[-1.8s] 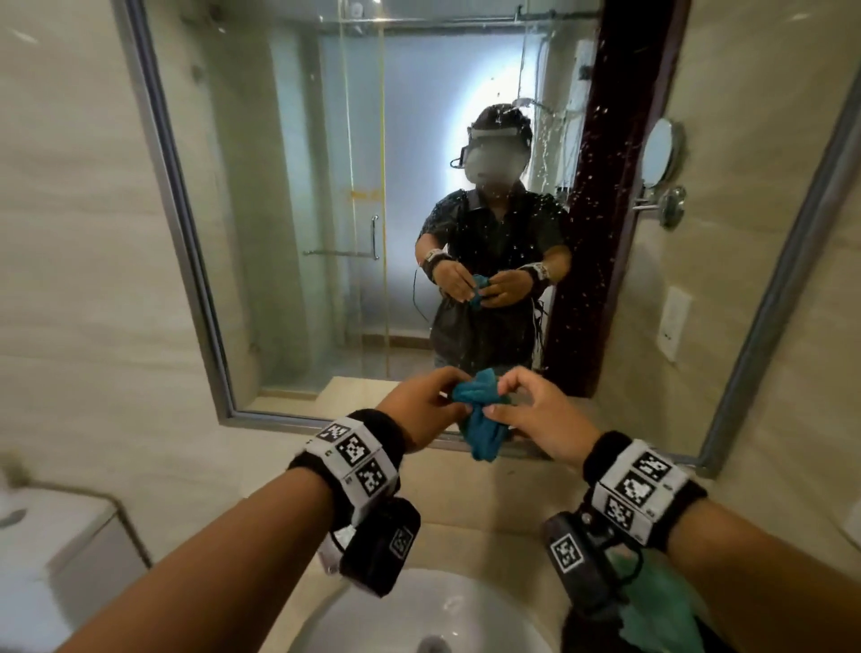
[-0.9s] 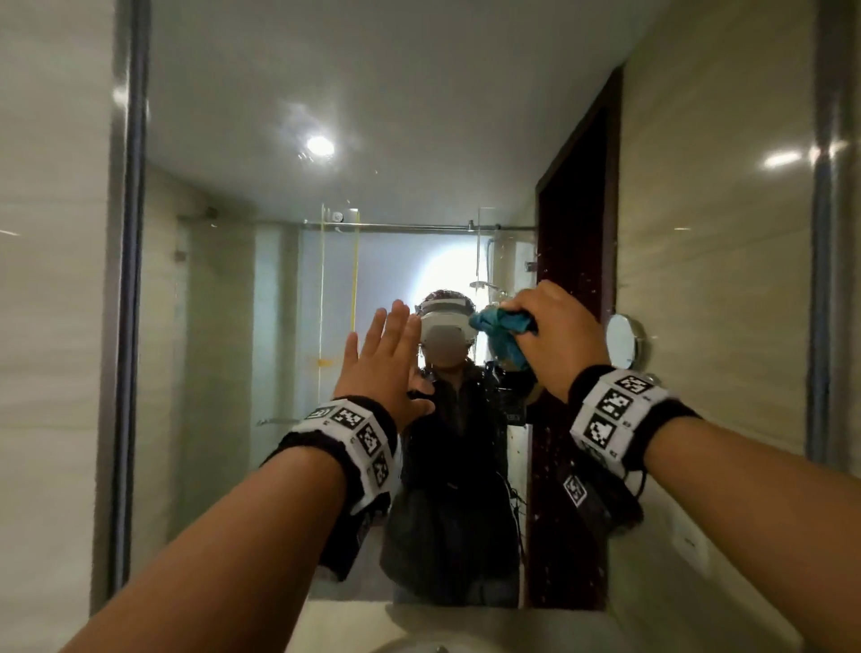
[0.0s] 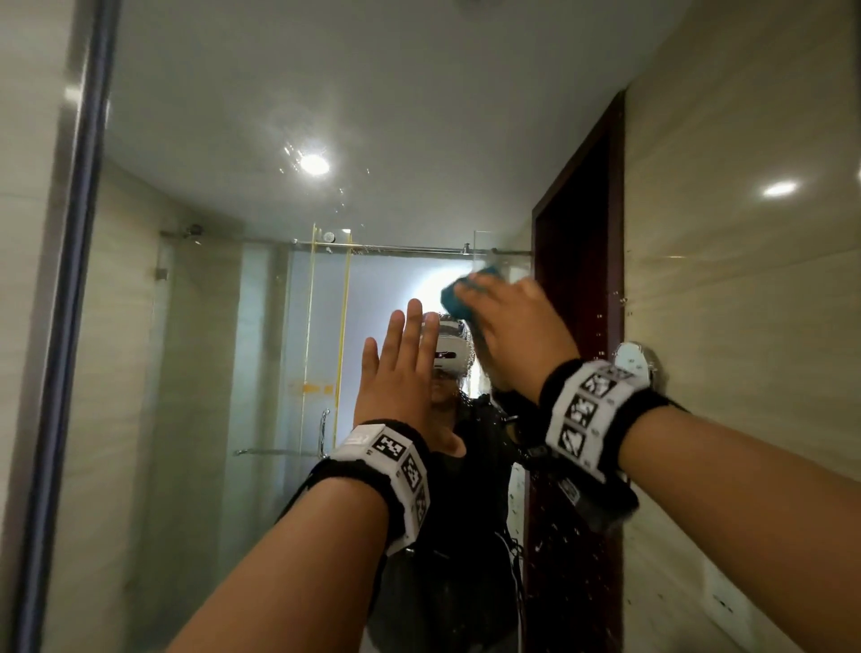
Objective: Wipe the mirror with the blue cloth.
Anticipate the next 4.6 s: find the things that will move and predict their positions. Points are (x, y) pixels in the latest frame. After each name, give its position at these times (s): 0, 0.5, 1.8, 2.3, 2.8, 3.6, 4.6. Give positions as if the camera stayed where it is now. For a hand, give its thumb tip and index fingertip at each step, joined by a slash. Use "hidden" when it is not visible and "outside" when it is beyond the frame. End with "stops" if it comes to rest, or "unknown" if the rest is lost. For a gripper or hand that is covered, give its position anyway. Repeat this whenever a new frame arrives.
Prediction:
blue cloth: (470, 295) (502, 260) (499, 316) (405, 294) (329, 211) (388, 172) (454, 353)
left hand: (465, 443)/(426, 311) (465, 447)/(429, 311) (461, 427)/(431, 304) (353, 334)/(310, 219) (351, 336)/(299, 214) (352, 336)/(302, 213) (456, 420)/(420, 287)
right hand: (479, 325)/(458, 287) (505, 286)/(490, 248) (513, 346)/(491, 310) (424, 341)/(391, 295) (350, 225)/(320, 201) (398, 201)/(376, 158) (466, 403)/(445, 361)

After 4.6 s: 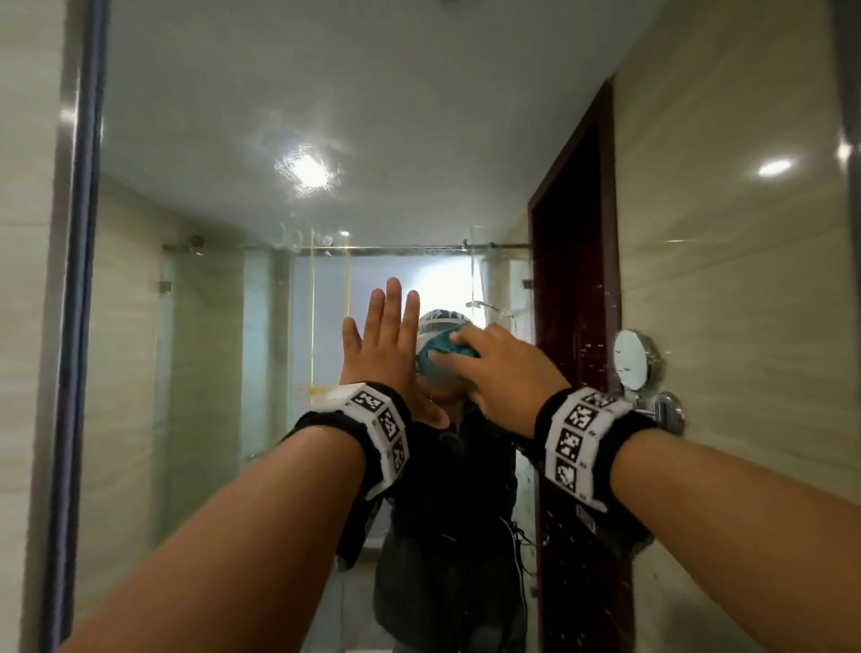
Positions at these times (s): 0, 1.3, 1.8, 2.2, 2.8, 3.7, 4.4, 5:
blue cloth: (444, 353) (513, 394) (504, 488) (520, 368) (483, 377) (479, 522) (477, 614) (465, 642)
left hand: (450, 417)/(408, 291) (454, 425)/(411, 290) (455, 428)/(414, 294) (440, 534)/(410, 405) (446, 554)/(404, 423) (432, 597)/(404, 477) (415, 635)/(397, 521) outside/(399, 567)
right hand: (458, 400)/(436, 360) (526, 418)/(505, 386) (543, 552)/(503, 509) (529, 371)/(517, 352) (491, 385)/(478, 360) (471, 561)/(471, 531) outside/(472, 635) outside

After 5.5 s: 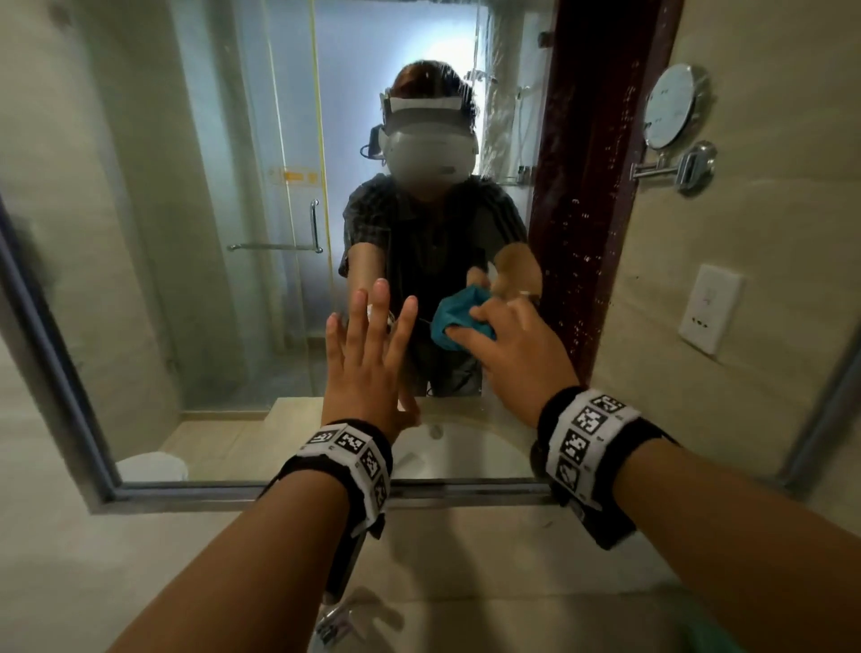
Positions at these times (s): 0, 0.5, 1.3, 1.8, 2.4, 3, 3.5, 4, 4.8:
blue cloth: (461, 320) (484, 321) (471, 368) (475, 471) (538, 471) (571, 203) (580, 138) (579, 171) outside
left hand: (426, 419)/(401, 298) (438, 405)/(410, 305) (447, 453)/(419, 360) (429, 488)/(419, 393) (439, 491)/(419, 394) (519, 262)/(502, 107) (525, 271)/(499, 107) (530, 266)/(503, 105) (606, 39)/outside
right hand: (480, 364)/(459, 325) (503, 366)/(487, 325) (478, 404)/(470, 373) (488, 491)/(477, 476) (555, 484)/(543, 480) (585, 252)/(570, 207) (594, 188)/(578, 141) (602, 216)/(571, 173) outside

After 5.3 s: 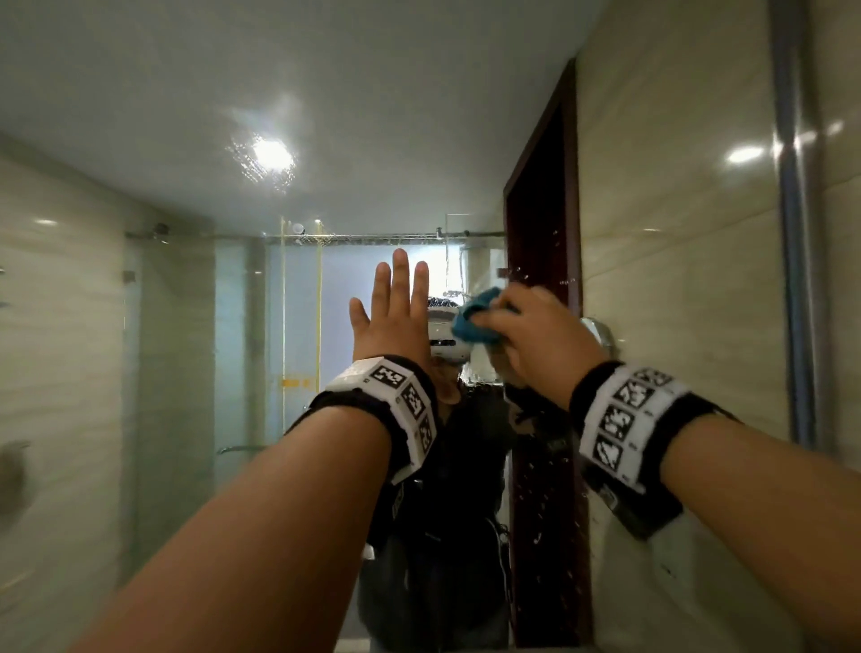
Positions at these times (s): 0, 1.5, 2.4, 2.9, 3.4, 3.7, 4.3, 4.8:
blue cloth: (479, 316) (529, 309) (591, 262) (539, 403) (527, 446) (569, 375) (568, 385) (536, 529)
left hand: (458, 395)/(417, 260) (464, 401)/(417, 262) (463, 402)/(419, 263) (472, 414)/(427, 282) (502, 545)/(472, 395) (504, 546)/(471, 399) (509, 559)/(468, 411) (505, 567)/(467, 437)
right hand: (499, 338)/(474, 315) (542, 347)/(519, 310) (607, 268)/(591, 241) (567, 441)/(538, 408) (550, 485)/(522, 458) (583, 396)/(560, 362) (584, 412)/(568, 373) (565, 574)/(531, 540)

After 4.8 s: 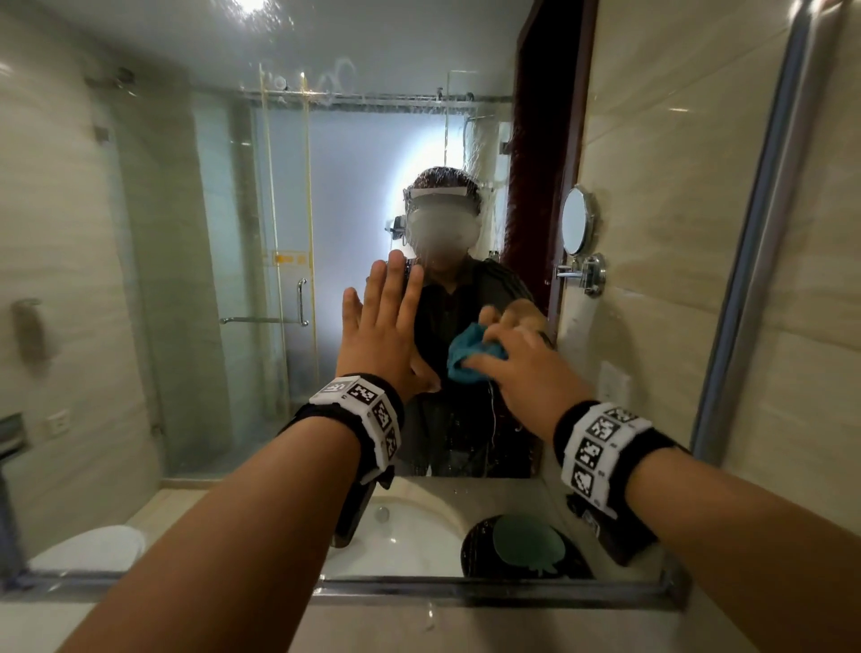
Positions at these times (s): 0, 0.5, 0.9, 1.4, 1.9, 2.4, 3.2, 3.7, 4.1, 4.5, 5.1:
blue cloth: (474, 354) (451, 376) (460, 331) (444, 373) (437, 351) (449, 323) (443, 422) (452, 415) (450, 518) (436, 494) (454, 534)
left hand: (442, 381)/(411, 265) (414, 438)/(400, 334) (417, 443)/(389, 350) (408, 448)/(385, 361) (406, 459)/(387, 365) (411, 462)/(387, 366) (417, 510)/(396, 416) (415, 519)/(396, 428) (407, 550)/(393, 464) (420, 576)/(394, 486) (417, 584)/(393, 486)
right hand: (495, 390)/(468, 362) (473, 410)/(449, 382) (476, 365)/(454, 325) (476, 404)/(444, 380) (466, 379)/(436, 347) (469, 357)/(440, 324) (460, 448)/(431, 428) (466, 447)/(442, 416) (487, 563)/(440, 533) (458, 535)/(428, 498) (477, 568)/(444, 534)

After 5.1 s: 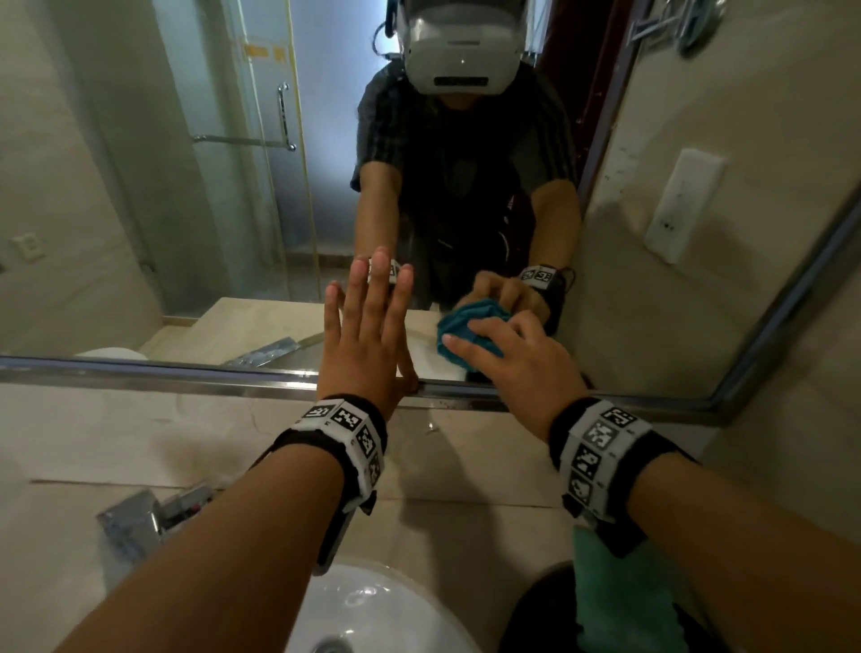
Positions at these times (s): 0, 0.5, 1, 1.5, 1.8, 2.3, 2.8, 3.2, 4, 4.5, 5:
blue cloth: (471, 335) (540, 349) (608, 24) outside outside outside outside outside outside outside outside
left hand: (423, 387)/(395, 268) (422, 354)/(404, 246) (518, 45)/outside outside outside outside outside outside outside outside outside
right hand: (496, 374)/(459, 332) (578, 394)/(532, 360) (651, 120)/(602, 23) (635, 14)/outside outside outside outside outside outside outside outside

